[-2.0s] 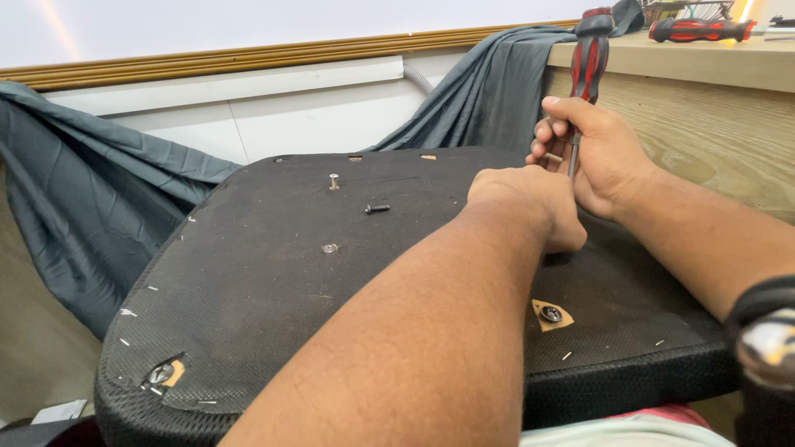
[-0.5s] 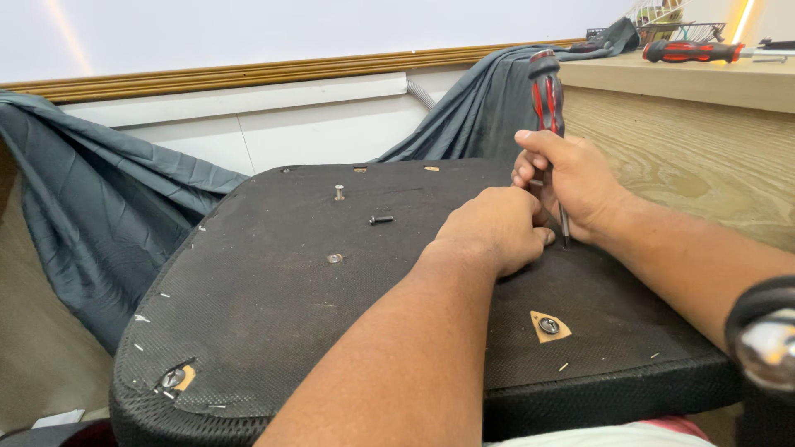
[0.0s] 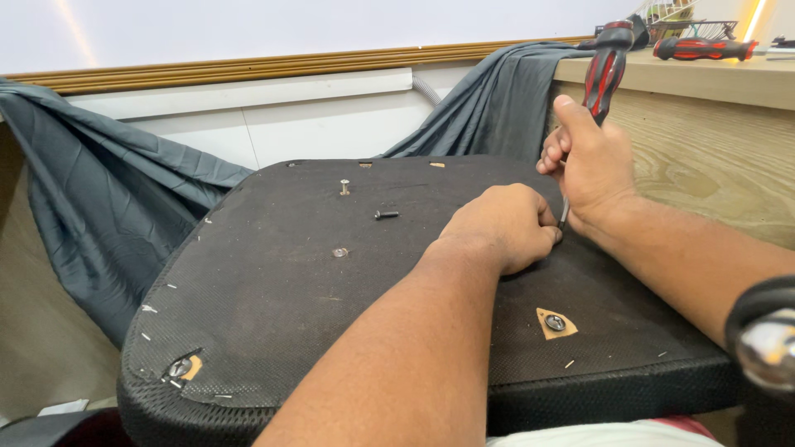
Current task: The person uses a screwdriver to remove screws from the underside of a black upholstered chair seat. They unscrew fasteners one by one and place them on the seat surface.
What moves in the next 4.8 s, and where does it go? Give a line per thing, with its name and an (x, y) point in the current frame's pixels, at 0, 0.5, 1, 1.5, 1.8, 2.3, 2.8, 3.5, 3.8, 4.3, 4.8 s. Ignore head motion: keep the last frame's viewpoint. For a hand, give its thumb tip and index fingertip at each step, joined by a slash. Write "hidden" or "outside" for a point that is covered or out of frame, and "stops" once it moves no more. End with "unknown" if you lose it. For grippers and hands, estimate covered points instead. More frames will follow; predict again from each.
red and black screwdriver: (594, 112) (567, 111) (580, 113) (585, 114) (579, 112) (578, 115) (559, 112) (560, 111) (573, 103) (585, 104) (581, 106)
left hand: (553, 240)/(551, 237) (564, 238)/(544, 231) (566, 229)/(560, 212) (554, 232)/(553, 215) (562, 230)/(549, 215) (566, 233)/(554, 215) (565, 237)/(539, 213) (557, 245)/(540, 229) (544, 236)/(539, 214) (534, 233)/(541, 214) (538, 245)/(553, 230)
right hand: (563, 98)/(572, 139) (541, 109)/(539, 144) (560, 108)/(558, 131) (570, 96)/(560, 127) (567, 91)/(553, 125) (557, 101)/(554, 140) (527, 131)/(535, 156) (540, 110)/(547, 139) (551, 101)/(555, 133) (567, 90)/(569, 133) (569, 91)/(568, 135)

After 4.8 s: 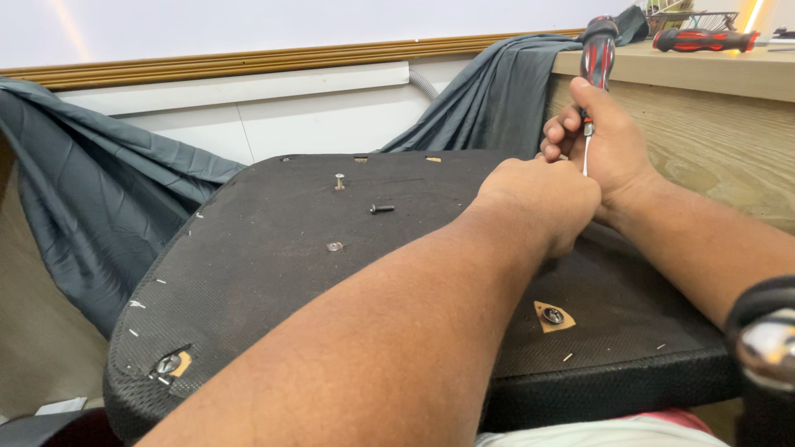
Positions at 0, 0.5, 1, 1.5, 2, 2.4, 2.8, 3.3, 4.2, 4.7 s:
red and black screwdriver: (593, 94) (602, 100) (600, 94) (612, 96) (610, 98) (612, 101) (596, 102) (570, 108) (589, 100) (579, 106)
left hand: (546, 235)/(561, 221) (539, 220)/(566, 187) (548, 229)/(551, 212) (554, 236)/(560, 217) (549, 232)/(559, 213) (557, 234)/(546, 231) (566, 230)/(540, 224) (561, 231)/(551, 223) (576, 221)/(553, 217) (574, 228)/(549, 213)
right hand: (580, 78)/(579, 124) (597, 74)/(589, 127) (584, 82)/(587, 126) (597, 79)/(600, 123) (597, 82)/(599, 125) (597, 86)/(597, 128) (567, 102)/(579, 135) (540, 117)/(546, 144) (553, 111)/(543, 142) (546, 116)/(537, 143)

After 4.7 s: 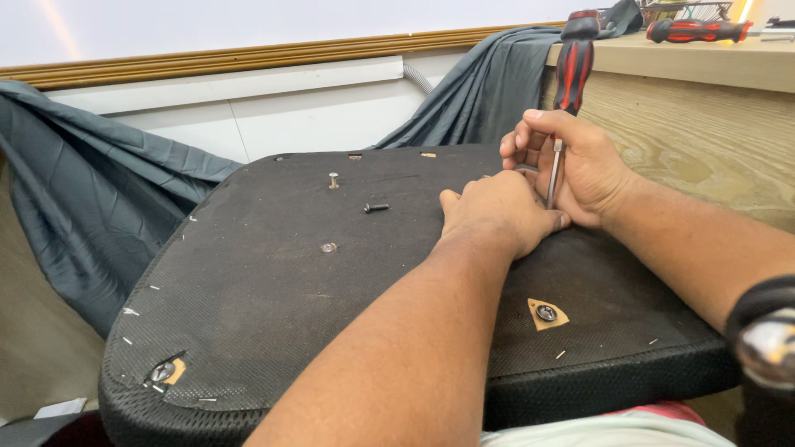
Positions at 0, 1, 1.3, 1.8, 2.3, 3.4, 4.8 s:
red and black screwdriver: (568, 102) (581, 94) (589, 91) (595, 93) (576, 97) (355, 125) (350, 120)
black screw: (328, 247) (328, 247) (328, 247) (328, 247) (328, 247) (320, 229) (317, 246)
left hand: (566, 225)/(541, 210) (544, 228)/(535, 208) (558, 231)/(563, 213) (562, 229)/(566, 212) (557, 227)/(538, 220) (322, 227)/(333, 226) (310, 249)/(314, 244)
right hand: (535, 113)/(527, 141) (545, 93)/(565, 138) (554, 92)/(572, 135) (558, 93)/(577, 136) (544, 97)/(565, 139) (318, 158)/(317, 142) (329, 172)/(325, 139)

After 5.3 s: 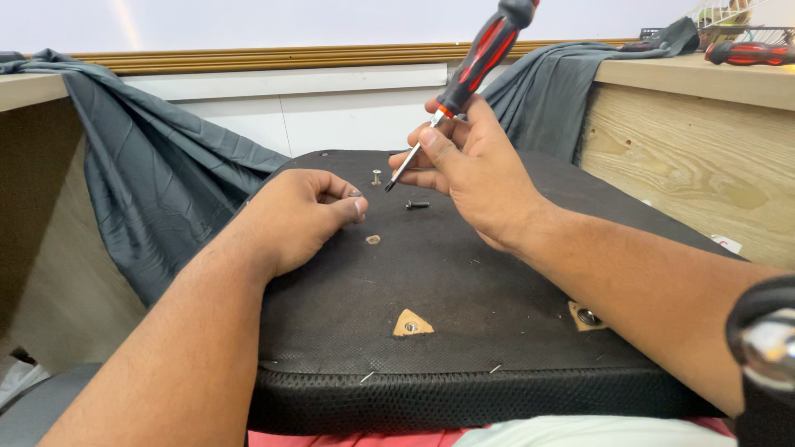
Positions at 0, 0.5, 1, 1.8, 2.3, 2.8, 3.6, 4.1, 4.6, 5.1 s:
red and black screwdriver: (460, 89) (466, 117) (466, 125) (468, 120) (454, 125) (429, 142) (402, 178) (401, 186) (408, 183) (414, 177)
black screw: (356, 199) (360, 221) (365, 272) stops
left hand: (364, 205)/(355, 211) (371, 196)/(360, 184) (376, 181)/(378, 165) (377, 153)/(371, 159) (368, 152)/(354, 160) (370, 179)/(372, 175) (369, 210)/(364, 209) (369, 218)/(359, 223) (372, 218)/(373, 216) (377, 212)/(369, 212)
right hand: (426, 132)/(430, 107) (442, 151)/(440, 138) (440, 158)/(438, 148) (445, 150)/(441, 138) (431, 156)/(428, 144) (408, 168)/(404, 162) (387, 200)/(382, 195) (386, 207)/(383, 205) (395, 204)/(388, 201) (402, 196)/(392, 197)

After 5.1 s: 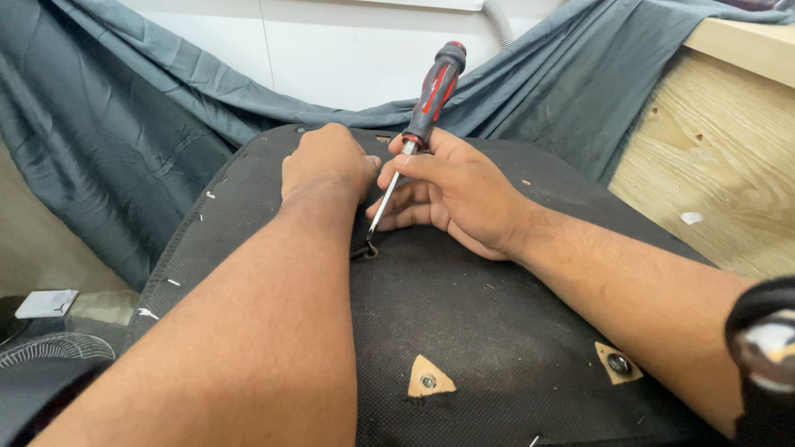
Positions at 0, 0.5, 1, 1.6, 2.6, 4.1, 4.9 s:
red and black screwdriver: (419, 130) (416, 136) (390, 151) (378, 159) (388, 156) (410, 135) (426, 127)
black screw: (361, 251) (361, 251) (422, 257) (436, 239) (436, 239) (436, 239) hidden
left hand: (369, 163)/(359, 162) (388, 155)/(358, 158) (375, 160)/(349, 151) (360, 166)/(349, 158) (366, 167)/(353, 151) (385, 182)/(373, 189) (424, 228)/(378, 188)
right hand: (403, 154)/(390, 151) (408, 156)/(392, 159) (400, 179)/(380, 183) (389, 173)/(372, 188) (398, 164)/(378, 181) (417, 140)/(397, 158) (419, 132)/(404, 153)

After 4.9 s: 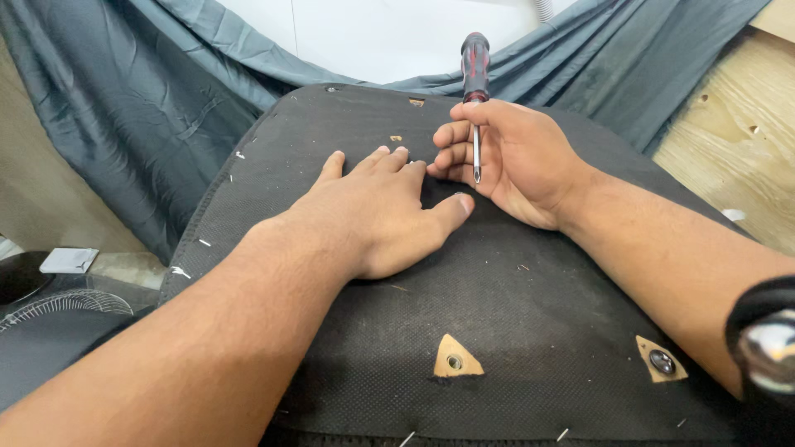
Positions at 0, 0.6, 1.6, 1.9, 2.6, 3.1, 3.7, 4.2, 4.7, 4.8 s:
red and black screwdriver: (476, 102) (476, 95) (502, 85) (478, 89) (466, 97) (459, 100) (459, 96) (459, 98) (463, 89) (468, 86)
black screw: hidden hidden hidden hidden hidden hidden hidden hidden (376, 109) (383, 130)
silver screw: hidden hidden (430, 178) (443, 187) (478, 212) stops
left hand: (468, 208)/(417, 165) (510, 230)/(447, 177) (419, 179)/(401, 176) (424, 189)/(406, 180) (414, 226)/(413, 224) (436, 219)/(428, 213) (444, 228)/(438, 222) (438, 202)/(428, 191) (371, 118)/(396, 83) (375, 134)/(395, 93)
right hand: (468, 107)/(449, 128) (468, 104)/(457, 114) (480, 89)/(469, 100) (466, 91)/(451, 106) (457, 104)/(443, 119) (452, 108)/(438, 120) (450, 113)/(438, 115) (452, 115)/(435, 113) (447, 111)/(438, 93) (450, 109)/(442, 93)

